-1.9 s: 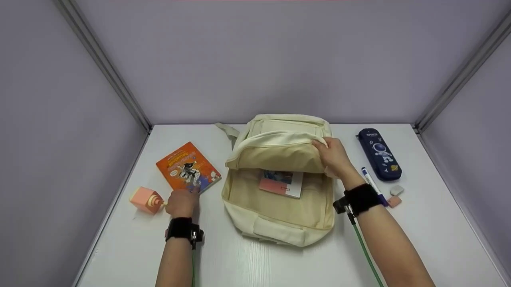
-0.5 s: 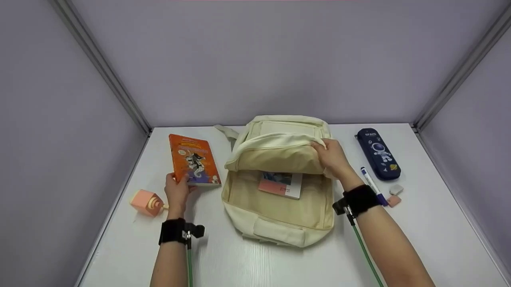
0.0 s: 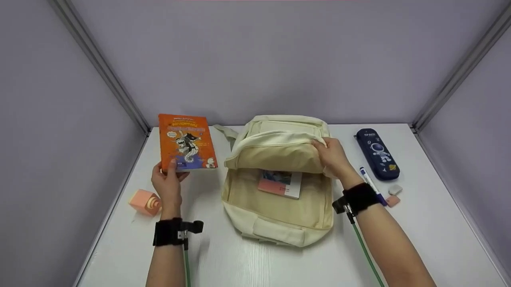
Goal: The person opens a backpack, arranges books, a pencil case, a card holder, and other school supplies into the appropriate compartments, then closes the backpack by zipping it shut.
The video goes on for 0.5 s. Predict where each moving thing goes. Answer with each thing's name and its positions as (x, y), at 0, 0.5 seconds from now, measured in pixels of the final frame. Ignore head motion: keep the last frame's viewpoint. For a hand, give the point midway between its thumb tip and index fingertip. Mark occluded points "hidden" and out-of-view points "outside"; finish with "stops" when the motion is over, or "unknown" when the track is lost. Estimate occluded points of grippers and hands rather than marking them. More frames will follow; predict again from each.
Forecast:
orange cartoon book: (188, 143) (205, 132)
left hand: (169, 159) (177, 149)

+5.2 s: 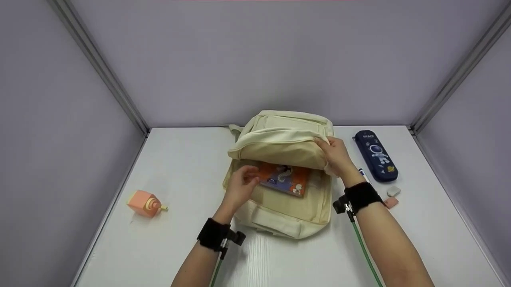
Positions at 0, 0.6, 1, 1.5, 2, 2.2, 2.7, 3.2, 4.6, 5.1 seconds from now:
left hand: (257, 174) (238, 151) (242, 166) (245, 191) (246, 203) (247, 206) (245, 196) (233, 172) stops
right hand: (315, 143) (312, 148) (314, 157) (317, 179) (321, 188) (324, 190) (311, 195) (298, 193) (297, 195) (290, 196)

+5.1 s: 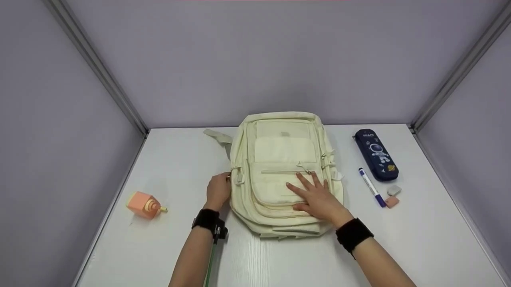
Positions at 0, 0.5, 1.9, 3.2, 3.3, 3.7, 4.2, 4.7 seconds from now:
left hand: (231, 176) (231, 175) (229, 183) (232, 182) (231, 185) (229, 200) (230, 213) (238, 221)
right hand: (290, 196) (289, 191) (293, 187) (278, 195) stops

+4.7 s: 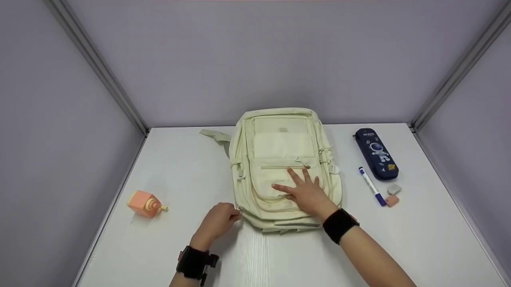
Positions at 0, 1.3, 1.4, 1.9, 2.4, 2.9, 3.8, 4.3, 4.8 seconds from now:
left hand: (238, 219) (249, 216) (250, 215) (250, 211) (247, 213) (246, 207) (247, 201) (246, 201) (251, 204)
right hand: (278, 191) (267, 200) (260, 206) (249, 216) (249, 221) (250, 218) (273, 216) (294, 215) (301, 214)

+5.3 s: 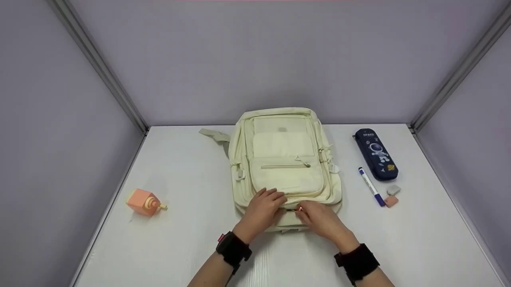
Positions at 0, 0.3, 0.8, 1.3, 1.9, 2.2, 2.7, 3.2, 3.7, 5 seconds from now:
cream backpack: (283, 170) (284, 169) (284, 170) (284, 170) (282, 170) (280, 171) (275, 172) stops
left hand: (284, 204) (285, 204) (285, 202) (284, 201) (278, 207) (275, 209) (258, 208) (289, 215) (291, 215) (289, 219)
right hand: (296, 213) (297, 213) (296, 213) (314, 211) (339, 204) (342, 202) (324, 216) (324, 218) (327, 215) (333, 183)

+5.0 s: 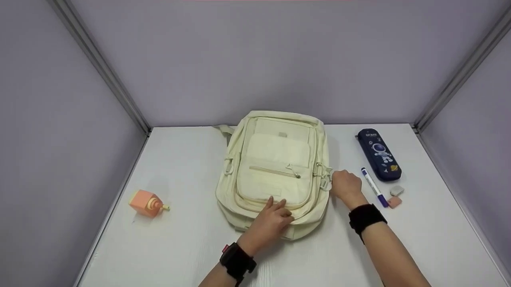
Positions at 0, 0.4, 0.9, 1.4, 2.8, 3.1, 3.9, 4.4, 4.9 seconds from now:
left hand: (290, 220) (290, 222) (278, 215) (277, 213) (277, 209) (278, 209) (282, 207) (283, 205) (288, 198)
right hand: (336, 184) (337, 181) (333, 178) (324, 166) (323, 190) (325, 188) (323, 207) (320, 213) (325, 201)

